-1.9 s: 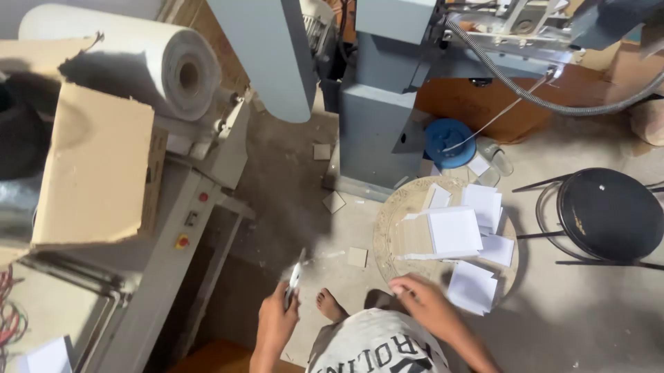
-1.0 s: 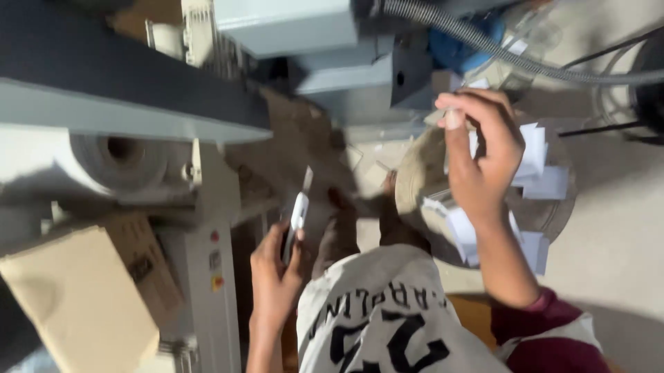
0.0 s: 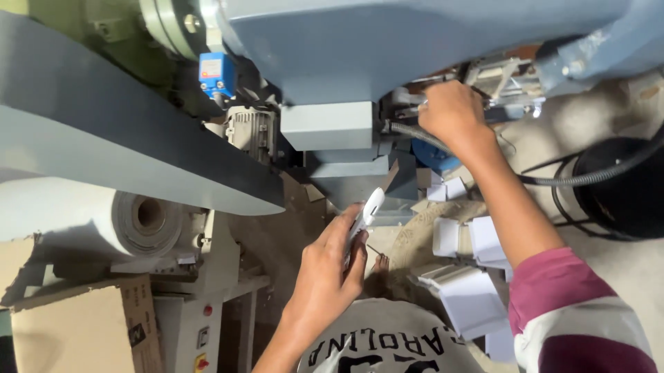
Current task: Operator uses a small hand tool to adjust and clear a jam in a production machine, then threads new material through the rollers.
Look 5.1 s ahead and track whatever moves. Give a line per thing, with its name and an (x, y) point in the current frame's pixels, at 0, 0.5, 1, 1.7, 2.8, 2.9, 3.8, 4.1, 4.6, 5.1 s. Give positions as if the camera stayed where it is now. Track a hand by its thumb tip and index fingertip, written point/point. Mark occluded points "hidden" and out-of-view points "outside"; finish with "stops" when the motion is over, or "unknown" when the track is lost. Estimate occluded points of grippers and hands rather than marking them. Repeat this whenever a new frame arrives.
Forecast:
white utility knife: (369, 210) (386, 191) (408, 132) (428, 104) stops
long translucent tape strip: (411, 99) (410, 100) (429, 94) (439, 93) (428, 87) (428, 87) (423, 91) stops
left hand: (362, 242)/(359, 205) (378, 224)/(376, 187) (389, 174)/(393, 128) (416, 142)/(415, 105) (416, 140)/(415, 106) (413, 144)/(414, 107) (414, 156)/(413, 107) (409, 158)/(412, 104) (411, 159)/(414, 108) (424, 153)/(418, 119)
right hand: (425, 109)/(434, 107) (425, 106)/(429, 101) (438, 98)/(447, 83) (449, 102)/(456, 81) (425, 104)/(428, 87) (422, 103)/(428, 90) (417, 97)/(407, 92) (420, 100)/(409, 96) (418, 98)/(410, 97) (413, 102)/(411, 96)

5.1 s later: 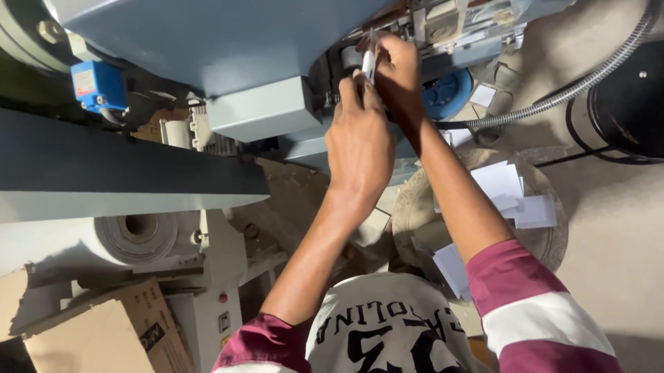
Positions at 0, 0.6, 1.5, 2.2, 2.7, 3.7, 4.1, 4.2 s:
white utility knife: (368, 66) (370, 69) (358, 48) (356, 219) (319, 254) (301, 160) (307, 149) (308, 150)
long translucent tape strip: (371, 45) (374, 44) (370, 62) (370, 62) (379, 58) stops
left hand: (377, 122)/(363, 83) (372, 132)/(361, 84) (364, 97)/(346, 45) (361, 253)/(346, 219) (323, 270)/(313, 269) (315, 171)/(315, 153) (317, 165)/(317, 143) (319, 169)/(316, 144)
right hand: (365, 60)/(361, 53) (372, 50)/(363, 52) (368, 57)/(369, 71) (371, 56)/(364, 69) (376, 49)/(373, 62) (381, 50)/(380, 62) (381, 51)/(378, 66) (378, 50)/(374, 64)

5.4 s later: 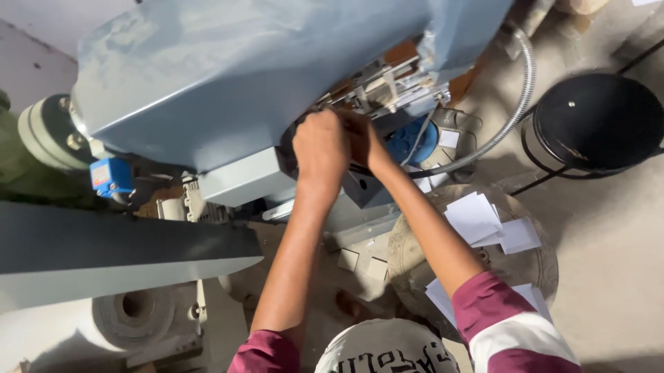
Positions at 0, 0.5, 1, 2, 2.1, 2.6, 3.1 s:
translucent tape offcut: (420, 135) (420, 135) (432, 121) (645, 337) hidden hidden hidden
left hand: (334, 130)/(332, 130) (325, 117)/(323, 119) (322, 112)/(322, 108) (320, 107)/(317, 104) (319, 108)/(316, 105) (320, 113)/(316, 100) (335, 126)/(326, 103)
right hand: (335, 129)/(328, 116) (365, 176)/(371, 131) (423, 124)/(429, 110) outside (599, 279)/(609, 265) (346, 137)/(338, 107) (333, 125)/(334, 123)

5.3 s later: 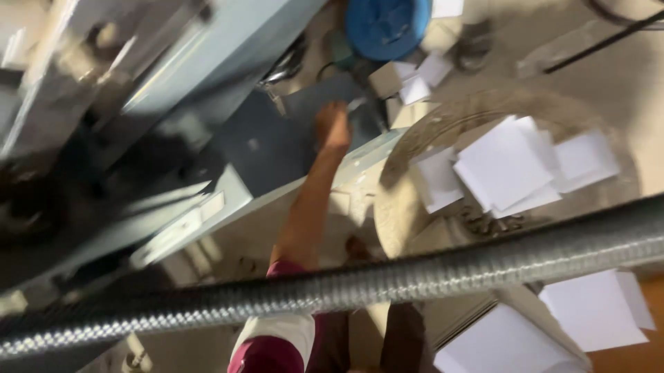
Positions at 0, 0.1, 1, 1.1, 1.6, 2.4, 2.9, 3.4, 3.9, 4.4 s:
long translucent tape strip: (355, 105) (342, 103) (255, 156) (256, 163) (292, 195) (277, 183) (281, 184) (282, 192) (276, 139) (228, 149)
left hand: (346, 123)/(344, 112) (338, 118)/(338, 111) (250, 175)/(274, 166) (244, 180)/(266, 169) (575, 157)/(587, 140) (278, 192)/(272, 166) (283, 198)/(278, 170) (272, 210)/(278, 184) (298, 209)/(304, 199) (256, 244)/(249, 218)

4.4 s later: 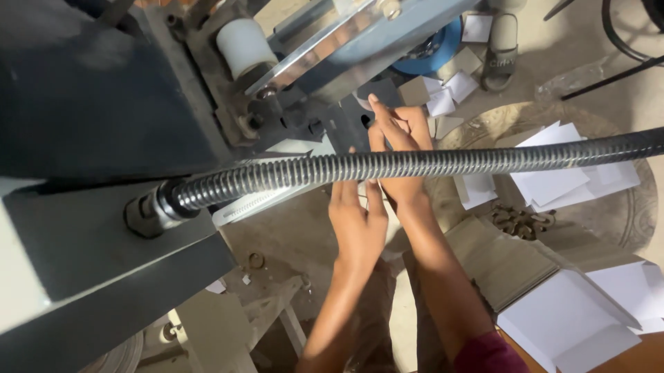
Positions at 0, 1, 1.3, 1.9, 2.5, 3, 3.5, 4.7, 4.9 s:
long translucent tape strip: (367, 98) (344, 106) (330, 113) (323, 110) (325, 116) (326, 117) (323, 117) hidden hidden
left hand: (373, 182)/(366, 162) (375, 205)/(375, 191) (371, 234)/(363, 210) (371, 242)/(371, 221) (374, 245)/(377, 220) (373, 252)/(379, 221) (376, 257)/(382, 227) (374, 256)/(377, 230) (377, 256)/(378, 231)
right hand: (378, 123)/(375, 99) (354, 115)/(354, 100) (335, 119)/(336, 107) (324, 117)/(330, 117) (333, 116)/(328, 117) (345, 116)/(340, 112) (381, 104)/(355, 101) (388, 60)/(371, 58) (383, 114)/(367, 119)

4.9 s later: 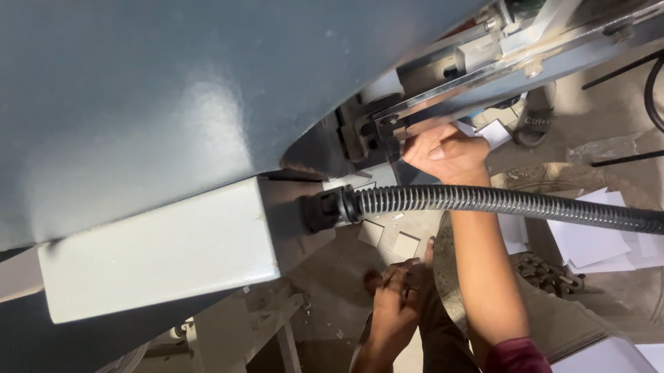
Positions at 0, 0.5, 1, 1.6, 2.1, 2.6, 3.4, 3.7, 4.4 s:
left hand: (413, 288)/(416, 263) (411, 290)/(413, 260) (407, 289)/(402, 261) (427, 187)/(420, 165) (430, 172)/(403, 134) (417, 184)/(419, 141) (397, 204)/(398, 203) (393, 208)/(394, 206) (404, 262)/(367, 199)
right hand: (449, 153)/(434, 155) (436, 144)/(431, 124) (444, 141)/(440, 125) (432, 143)/(424, 143) (414, 154)/(417, 153) (425, 143)/(416, 141) (404, 135)/(384, 116) (406, 138)/(387, 115) (403, 139)/(387, 124)

